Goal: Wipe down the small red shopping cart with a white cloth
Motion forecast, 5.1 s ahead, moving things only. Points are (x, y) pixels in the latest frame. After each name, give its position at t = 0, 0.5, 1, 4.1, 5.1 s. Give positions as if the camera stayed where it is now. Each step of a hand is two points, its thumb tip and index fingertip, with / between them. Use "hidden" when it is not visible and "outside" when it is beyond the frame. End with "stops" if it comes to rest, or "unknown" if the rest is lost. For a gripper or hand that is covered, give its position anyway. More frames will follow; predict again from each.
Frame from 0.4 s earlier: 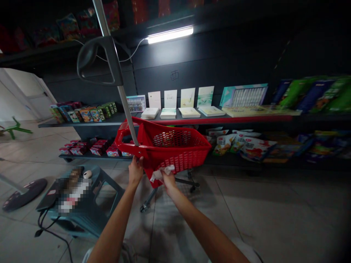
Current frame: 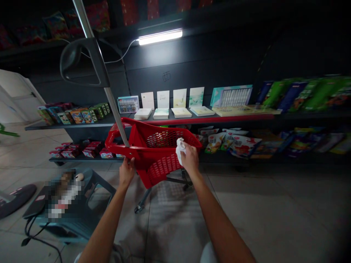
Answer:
small red shopping cart: (160, 153) (158, 155) (155, 156) (147, 165) (158, 170)
white cloth: (180, 150) (175, 154) (172, 164) (200, 155) hidden
left hand: (133, 159)/(132, 156) (128, 159)/(125, 155) (149, 162)/(127, 160) (145, 169)/(144, 175) (143, 168)/(144, 174)
right hand: (183, 152)/(181, 143) (179, 157)/(174, 148) (177, 167)/(171, 158) (201, 159)/(202, 149) unknown

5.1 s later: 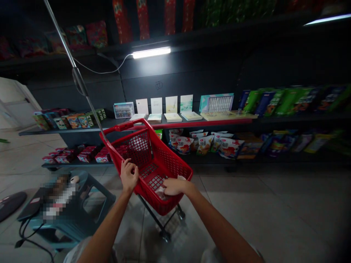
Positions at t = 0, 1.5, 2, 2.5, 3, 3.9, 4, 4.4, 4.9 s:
small red shopping cart: (149, 168) (155, 166) (155, 163) (156, 163) (159, 163) (158, 163) (156, 161) stops
white cloth: hidden (173, 165) (179, 169) (169, 161) (152, 145) (147, 158) (145, 150) (153, 137) hidden
left hand: (136, 167)/(137, 172) (137, 161)/(133, 151) (136, 157)/(133, 149) (143, 160)/(134, 150) stops

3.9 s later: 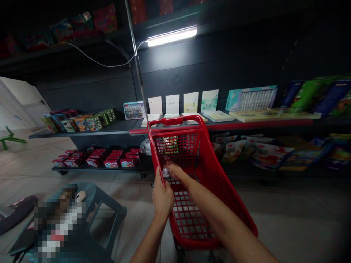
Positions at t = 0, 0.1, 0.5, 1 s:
white cloth: (166, 172) (164, 161) (174, 144) hidden
right hand: (162, 161)/(163, 157) (163, 158)/(162, 156) (180, 147)/(175, 141) unknown

